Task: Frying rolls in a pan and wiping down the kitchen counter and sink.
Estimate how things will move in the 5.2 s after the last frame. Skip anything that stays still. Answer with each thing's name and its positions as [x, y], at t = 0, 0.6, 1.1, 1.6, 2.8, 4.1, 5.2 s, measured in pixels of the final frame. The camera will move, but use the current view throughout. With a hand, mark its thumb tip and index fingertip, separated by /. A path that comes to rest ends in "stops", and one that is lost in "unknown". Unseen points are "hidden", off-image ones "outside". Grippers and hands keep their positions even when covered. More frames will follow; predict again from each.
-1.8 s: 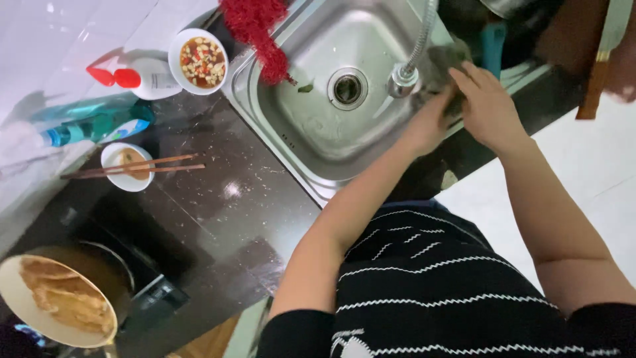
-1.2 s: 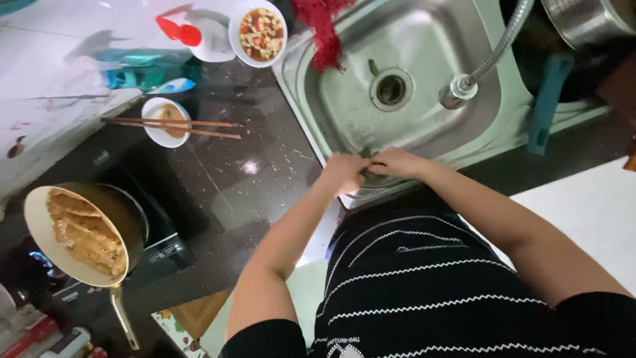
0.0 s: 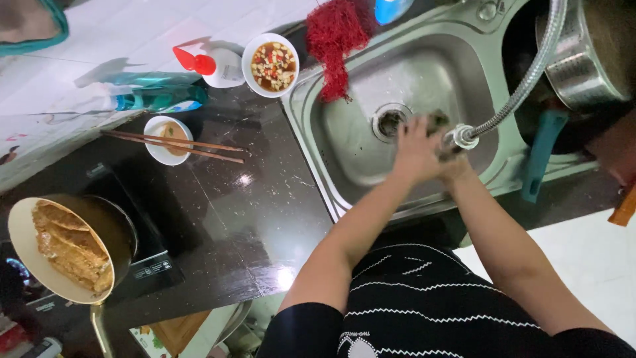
grey-green dishcloth: [435, 127] [439, 136] [434, 137] [395, 154] [368, 177] [375, 183] [369, 189]
left hand: [461, 168]/[445, 135] [444, 126]/[438, 125] [444, 146]/[435, 119] [406, 168]/[398, 140] [351, 150]/[377, 158] [369, 186]/[385, 166] [378, 215]/[386, 189]
right hand: [468, 131]/[440, 118] [421, 141]/[428, 125] [451, 91]/[440, 87] outside [381, 199]/[371, 174] [358, 173]/[353, 167] [370, 203]/[351, 176]

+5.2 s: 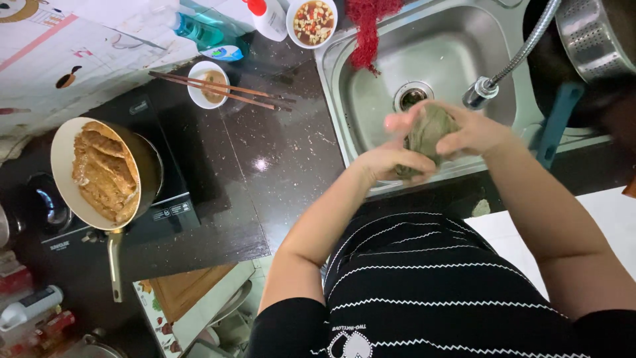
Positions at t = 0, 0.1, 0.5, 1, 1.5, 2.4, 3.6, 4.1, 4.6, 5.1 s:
grey-green dishcloth: [425, 139] [435, 145] [430, 126] [419, 142] [277, 197] [175, 116] [297, 217] [218, 255] [280, 259] [195, 274]
left hand: [431, 167]/[438, 147] [435, 176]/[447, 151] [441, 158]/[433, 147] [418, 162]/[404, 134] [267, 209]/[258, 194] [193, 124]/[184, 119] [311, 234]/[305, 235] [233, 258]/[224, 259] [277, 257]/[271, 254] [194, 273]/[200, 275]
right hand: [429, 148]/[412, 123] [428, 155]/[419, 132] [413, 127]/[420, 121] [413, 127]/[418, 124] [311, 188]/[304, 162] [325, 213]/[315, 182] [374, 229]/[367, 207] [372, 218]/[363, 199] [329, 225]/[320, 210] [279, 242]/[269, 226]

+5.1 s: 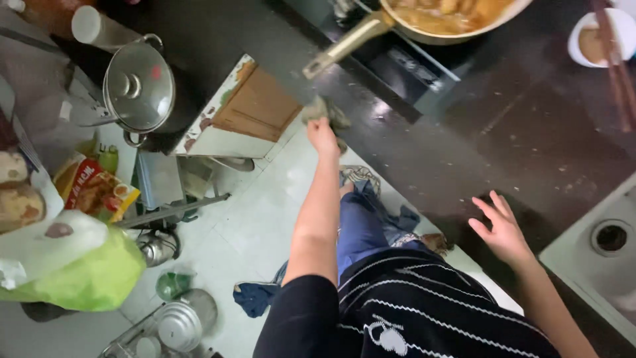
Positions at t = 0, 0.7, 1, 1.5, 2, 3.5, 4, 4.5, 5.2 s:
grey-green dishcloth: [324, 119] [372, 113] [353, 101] [189, 27] outside outside outside outside [297, 11]
left hand: [325, 118]/[325, 125] [382, 133]/[391, 117] [348, 119]/[363, 111] [209, 26]/[200, 12] outside outside outside outside [301, 15]/outside
right hand: [471, 222]/[475, 198] [422, 206]/[456, 171] [420, 204]/[447, 170] [395, 154]/[438, 140] [393, 167]/[409, 145] [384, 125]/[434, 117] [383, 126]/[434, 121] [384, 140]/[432, 129] [378, 130]/[425, 126]

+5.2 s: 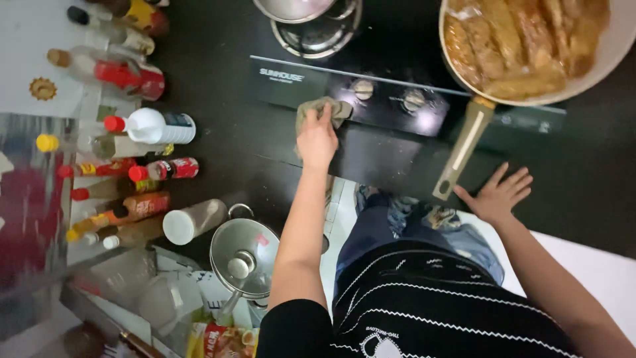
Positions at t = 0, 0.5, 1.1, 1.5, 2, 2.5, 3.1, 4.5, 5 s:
grey-green dishcloth: [320, 119] [239, 64] [213, 63] [230, 40] outside [208, 93] [296, 153] [463, 212] [497, 203]
left hand: [326, 121]/[326, 103] [240, 50]/[238, 37] [194, 33]/[185, 30] [223, 41]/[235, 13] [224, 2]/outside [222, 98]/[220, 73] [305, 159]/[294, 139] [476, 227]/[500, 214] [448, 227]/[454, 210]
right hand: [456, 189]/[507, 162] [458, 194]/[515, 166] [464, 198]/[520, 169] [464, 189]/[522, 159] [466, 194]/[518, 162] [455, 184]/[502, 154] [425, 196]/[475, 167] [498, 251]/[507, 224] [485, 242]/[506, 216]

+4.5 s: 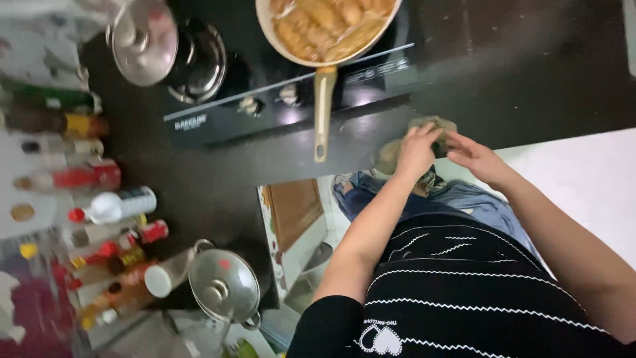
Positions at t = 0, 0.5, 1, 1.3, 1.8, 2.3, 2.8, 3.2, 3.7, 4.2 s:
grey-green dishcloth: [415, 145] [433, 121] [446, 125] [517, 65] outside [554, 31] [558, 26] stops
pair of long wooden chopsticks: hidden hidden outside outside outside outside outside outside [429, 53] [354, 113]
left hand: [425, 149]/[437, 127] [399, 159]/[397, 143] [367, 198]/[370, 191] [375, 195]/[376, 187] [426, 188]/[424, 182] [455, 152]/[449, 147] [480, 141]/[475, 135] [545, 75]/[562, 33] [604, 41]/outside [433, 73]/[422, 82]
right hand: [448, 156]/[449, 132] [433, 154]/[435, 123] [434, 145]/[431, 123] [504, 93]/[515, 66] outside [554, 37]/[536, 27] outside outside/[572, 2] [589, 80]/[538, 76] [532, 97]/[520, 63]

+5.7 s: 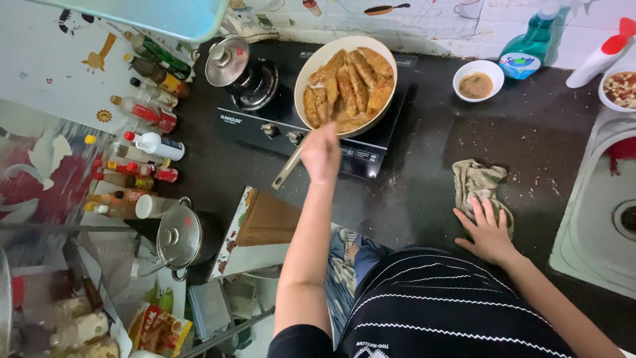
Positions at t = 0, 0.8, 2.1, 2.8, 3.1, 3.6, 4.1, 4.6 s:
pair of long wooden chopsticks: [324, 139] [318, 147] [307, 137] [366, 144] [359, 126] [298, 139] [342, 116] [330, 142]
left hand: [334, 128]/[331, 132] [318, 139]/[317, 137] [280, 138]/[295, 137] [370, 142]/[365, 134] [359, 126]/[358, 125] [274, 139]/[290, 137] [324, 112]/[334, 113] [332, 131]/[330, 132]

